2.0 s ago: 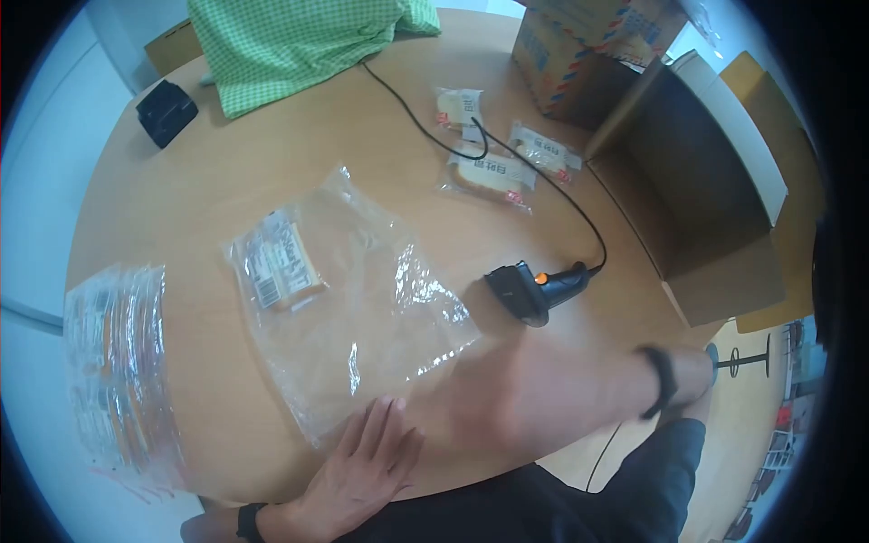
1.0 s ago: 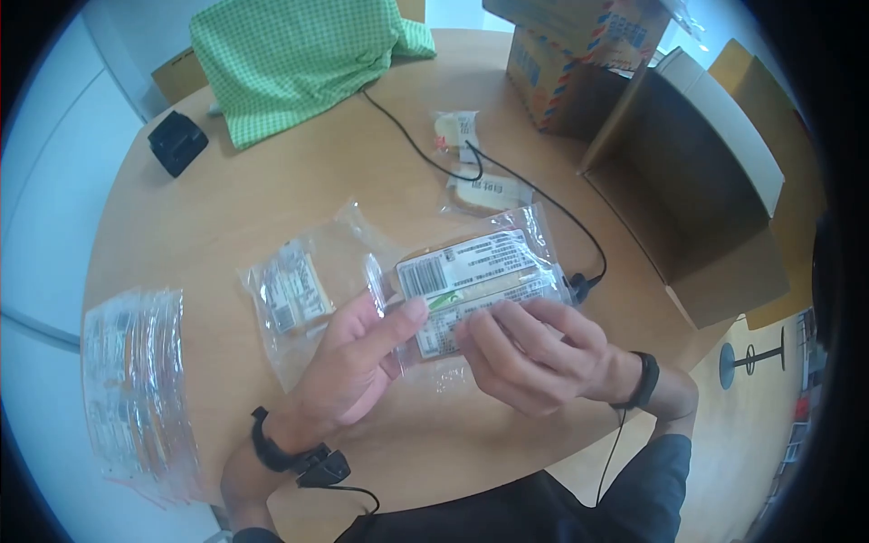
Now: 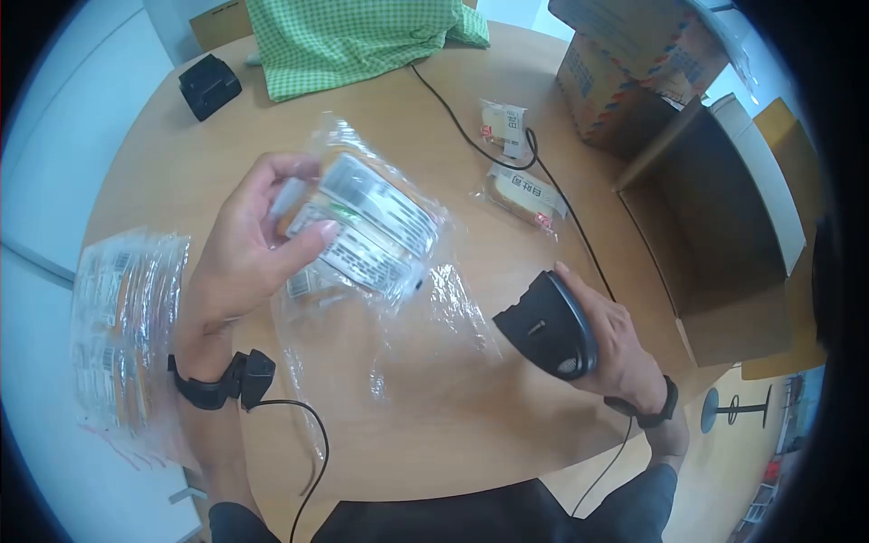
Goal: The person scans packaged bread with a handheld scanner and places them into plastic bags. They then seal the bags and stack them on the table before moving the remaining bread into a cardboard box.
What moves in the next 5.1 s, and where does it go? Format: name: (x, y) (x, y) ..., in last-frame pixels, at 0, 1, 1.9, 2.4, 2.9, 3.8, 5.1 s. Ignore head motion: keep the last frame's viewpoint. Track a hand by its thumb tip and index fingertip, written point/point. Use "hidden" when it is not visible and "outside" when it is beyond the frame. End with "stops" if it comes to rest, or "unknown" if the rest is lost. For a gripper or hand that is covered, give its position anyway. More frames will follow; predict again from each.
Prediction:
black handheld barcode scanner: (554, 330) (527, 306) (549, 322) stops
clear plastic zip bag: (383, 323) (383, 323) (367, 310) (366, 309) (368, 301) (378, 317) (378, 317)
wrapped bread slice: (364, 227) (376, 239) (471, 476) (411, 328) (399, 261) (371, 231) (371, 231)
wrapped bread slice: (524, 197) (524, 197) (524, 197) (524, 197) (524, 197) (524, 197) (417, 248)
left hand: (327, 211)/(319, 166) (325, 215)/(339, 174) (391, 428)/(405, 370) (393, 455)/(388, 427) (401, 482)/(389, 434) (373, 436)/(361, 382) (399, 256)/(402, 235)
right hand: (543, 352)/(555, 261) (531, 329)/(525, 246) (514, 493)/(503, 487) (438, 416)/(415, 377) (400, 378)/(381, 333) (532, 265)/(535, 242) (570, 356)/(543, 307)

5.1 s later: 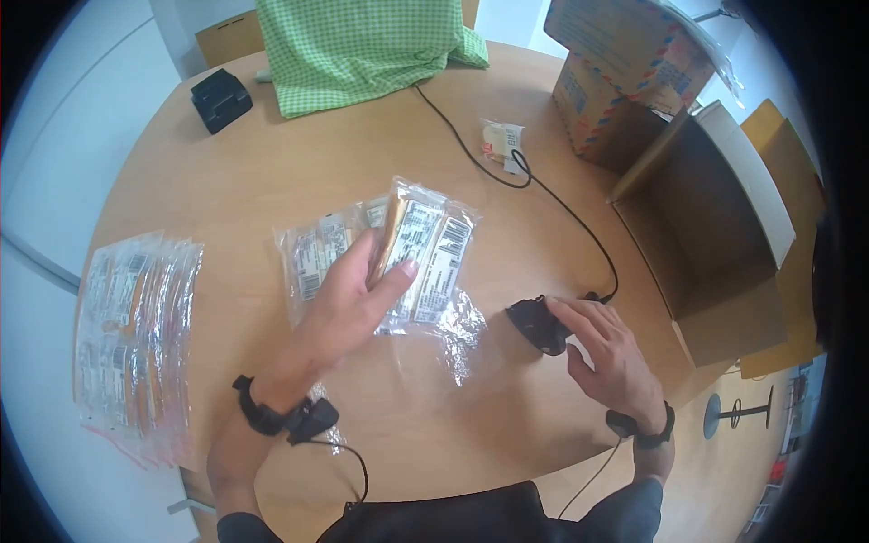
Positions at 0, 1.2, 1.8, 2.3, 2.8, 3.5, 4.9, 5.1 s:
black handheld barcode scanner: (546, 323) (542, 307) (551, 318) (551, 318) (551, 318) (551, 318) (526, 314) (528, 314)
clear plastic zip bag: (394, 319) (394, 319) (394, 319) (389, 317) (386, 306) (389, 295) (388, 336) (388, 336)
wrapped bread slice: (425, 258) (380, 251) (451, 376) (453, 465) (364, 354) (358, 374) stops
wrapped bread slice: (501, 143) (501, 143) (501, 143) (501, 143) (501, 143) (501, 143) (376, 270) (375, 273)
left hand: (415, 258)/(416, 242) (358, 258)/(376, 252) (421, 415)/(430, 380) (368, 411)/(368, 396) (366, 418)/(369, 406) (365, 422)/(370, 395) (361, 262)/(363, 237) (365, 270)/(363, 256)
right hand: (572, 353)/(545, 305) (543, 332)/(545, 255) (495, 415)/(477, 368) (483, 464)/(462, 452) (429, 411)/(392, 382) (517, 140)/(530, 145) (544, 337)/(529, 280) (527, 337)/(524, 267)

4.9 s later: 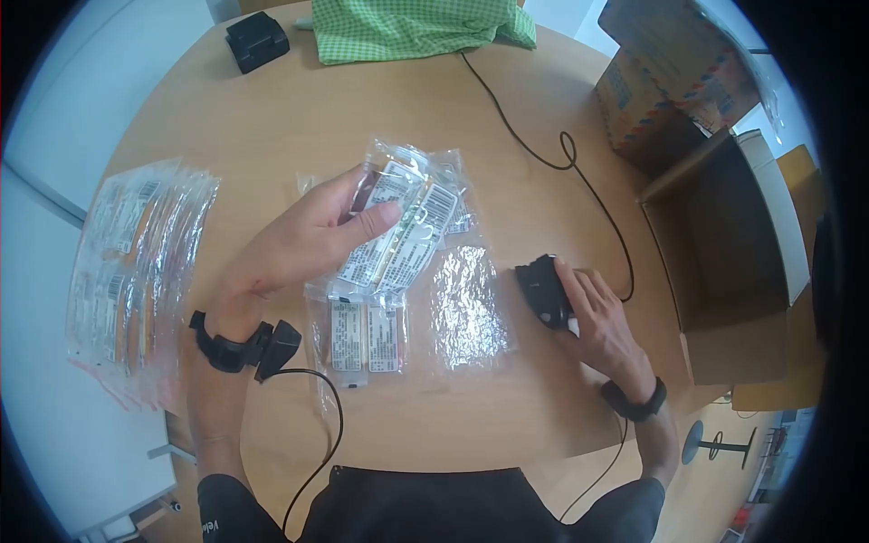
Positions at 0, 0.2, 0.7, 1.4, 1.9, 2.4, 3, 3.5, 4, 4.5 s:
black handheld barcode scanner: (549, 293) (553, 292) (501, 287) (546, 266) (556, 275) stops
clear plastic zip bag: (414, 292) (414, 292) (414, 292) (414, 292) (414, 292) (415, 277) (410, 272) (397, 277) (395, 272) (387, 269)
wrapped bread slice: (455, 204) (455, 204) (455, 204) (455, 204) (455, 204) (455, 204) (455, 204) (455, 204) (430, 204) (436, 202)
wrapped bread slice: (367, 334) (367, 334) (367, 334) (367, 334) (367, 334) (367, 334) (367, 334) (367, 334) (348, 312) (338, 311)
wrapped bread slice: (396, 228) (395, 231) (403, 248) (380, 247) (525, 388) (452, 372) (456, 324) (456, 318) (472, 299) (463, 300)
left hand: (397, 205)/(399, 184) (398, 215)/(394, 204) (408, 234)/(404, 216) (382, 237)/(395, 224) (482, 418)/(469, 367) (405, 381)/(413, 367) (400, 389)/(410, 374) (361, 432)/(380, 380) (339, 389)/(332, 379) (300, 341)/(290, 342)
right hand: (562, 321)/(559, 258) (547, 316)/(560, 241) (496, 324)/(502, 218) (554, 307)/(559, 225) (537, 417)/(552, 410) (483, 418)/(462, 398) (477, 395)/(461, 374) (503, 389)/(478, 373) (497, 358)/(498, 352) (482, 342)/(490, 338)

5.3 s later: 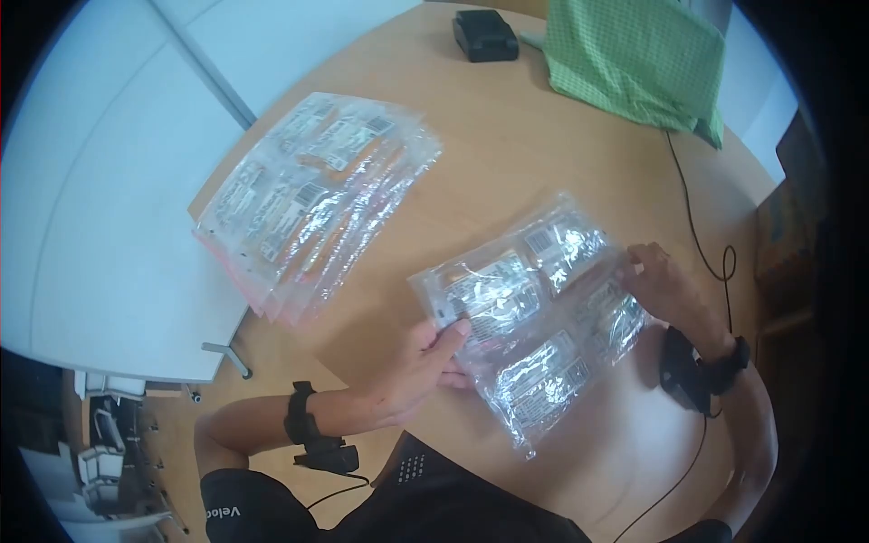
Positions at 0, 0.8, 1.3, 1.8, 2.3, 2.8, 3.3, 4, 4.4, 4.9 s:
black handheld barcode scanner: (684, 372) (684, 372) (684, 372) (684, 372) (652, 384) (645, 377) (649, 378) (650, 378) (640, 380) (640, 380)
clear plastic zip bag: (540, 315) (288, 170) (341, 170) stops
wrapped bread slice: (563, 247) (295, 130) hidden hidden hidden hidden hidden hidden hidden hidden
wrapped bread slice: (614, 318) (342, 142) hidden hidden hidden hidden hidden hidden hidden hidden
wrapped bread slice: (492, 292) (234, 185) hidden hidden hidden hidden hidden hidden hidden hidden
wrapped bread slice: (540, 380) (269, 215) hidden hidden hidden hidden hidden hidden hidden hidden
open brown cardboard box: (801, 299) (801, 299) (801, 299) (797, 405) (781, 368) (787, 366) (789, 358) (783, 317) (793, 330) (791, 333)
left hand: (464, 326)/(472, 329) (209, 214)/(220, 219) (385, 368)/(383, 321) (690, 406)/(723, 372) (637, 399)/(659, 379) (635, 395)/(662, 376) (634, 391)/(658, 377) (634, 393)/(660, 376) (762, 244)/(755, 195) (754, 217)/(750, 213)
right hand: (631, 272)/(636, 252) (377, 99)/(379, 103) (660, 372)/(668, 343) (742, 395)/(758, 386) (714, 388)/(727, 367) (714, 345)/(723, 323) unknown

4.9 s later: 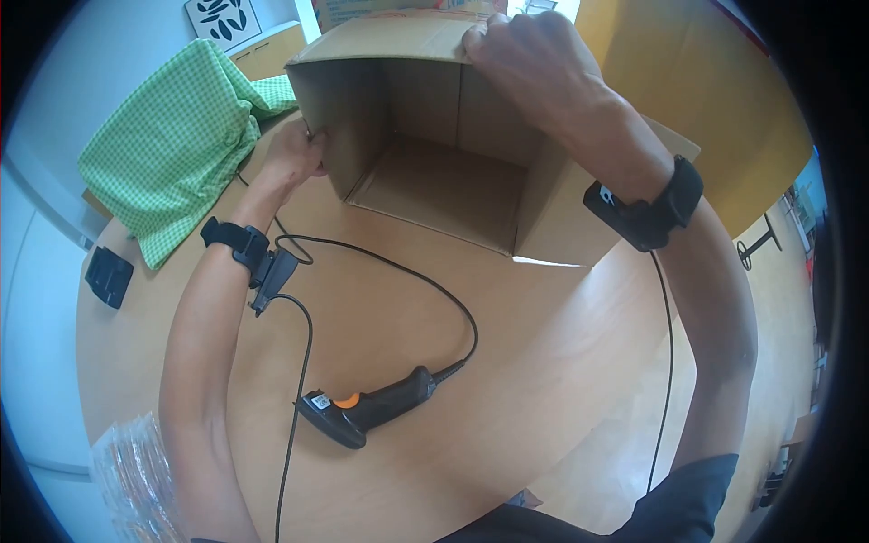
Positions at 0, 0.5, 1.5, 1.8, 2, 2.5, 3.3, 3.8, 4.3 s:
black handheld barcode scanner: (364, 407) (364, 407) (540, 254) (748, 267) (752, 199) (621, 190) (757, 223) (342, 174) (441, 162)
left hand: (324, 130)/(327, 128) (292, 171)/(278, 155) (332, 254)/(317, 227) (293, 272)/(300, 251) (291, 291)/(294, 275) (371, 321)/(414, 286) (539, 321)/(519, 257) (491, 314)/(492, 289) (418, 345)/(451, 328)
right hand: (504, 68)/(502, 55) (444, 283)/(436, 254) (561, 319)/(491, 254) (742, 269)/(751, 199) (773, 199)/(755, 145) (754, 235)/(482, 6) (808, 214)/(771, 119) unknown

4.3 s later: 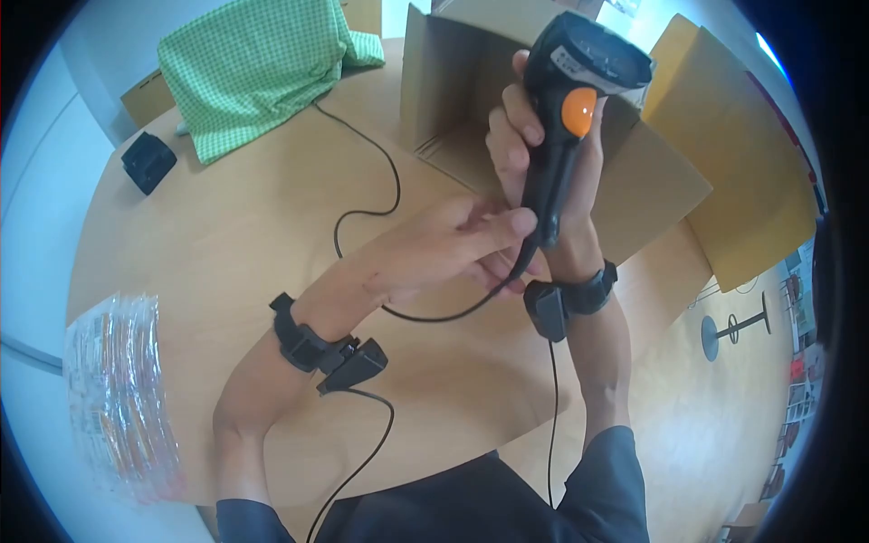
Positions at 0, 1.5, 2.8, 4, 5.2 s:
black handheld barcode scanner: (568, 115) (693, 286) (482, 253) stops
left hand: (533, 211)/(528, 234) (447, 241)/(475, 197) (367, 353)/(358, 290) (260, 238)/(267, 266) (172, 444)/(126, 406)
right hand: (609, 87)/(507, 52) (743, 300)/(703, 276) (552, 213)/(537, 203) (355, 335)/(344, 325) (353, 338)/(343, 336)

